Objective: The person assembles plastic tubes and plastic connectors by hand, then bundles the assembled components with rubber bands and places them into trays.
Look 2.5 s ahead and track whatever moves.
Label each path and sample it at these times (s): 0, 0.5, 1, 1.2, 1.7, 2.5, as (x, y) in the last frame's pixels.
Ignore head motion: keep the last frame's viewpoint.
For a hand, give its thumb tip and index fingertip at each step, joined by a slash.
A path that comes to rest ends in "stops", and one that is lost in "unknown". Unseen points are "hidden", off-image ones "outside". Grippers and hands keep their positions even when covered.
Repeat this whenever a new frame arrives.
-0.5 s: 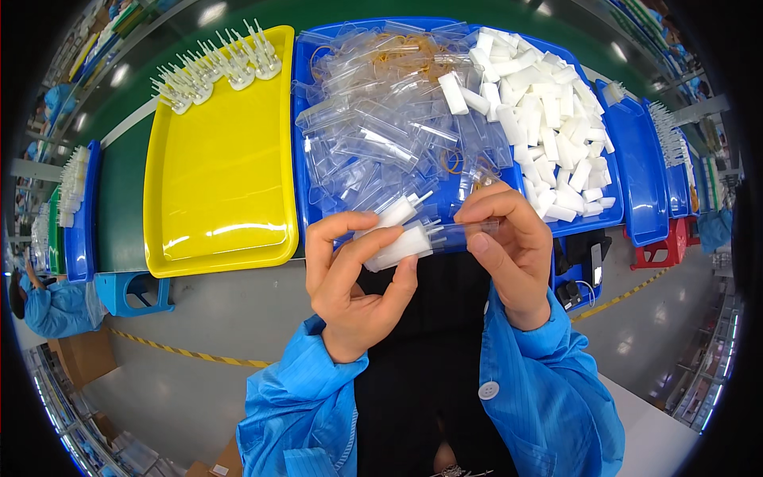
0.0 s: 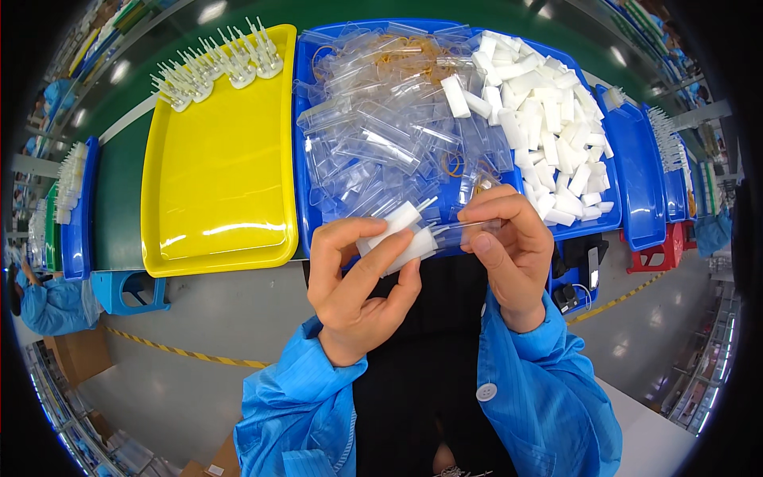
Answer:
white plastic connectors with pins: (403, 237) (409, 239) (428, 232) (433, 232) (383, 219) (417, 244)
clear plastic tube: (463, 235) (455, 237) (439, 218) (439, 233) (397, 222) (424, 253)
clear plastic tube: hidden hidden hidden hidden (496, 158) (490, 221)
left hand: (409, 260)/(404, 233) (408, 264)/(421, 243) (435, 258)/(409, 224) (443, 263)/(399, 225) (395, 248)/(365, 201) (421, 271)/(405, 246)
right hand: (471, 243)/(467, 215) (467, 238)/(461, 213) (414, 264)/(467, 169) (416, 264)/(463, 189) (496, 195)/(503, 172) (487, 244)/(490, 212)

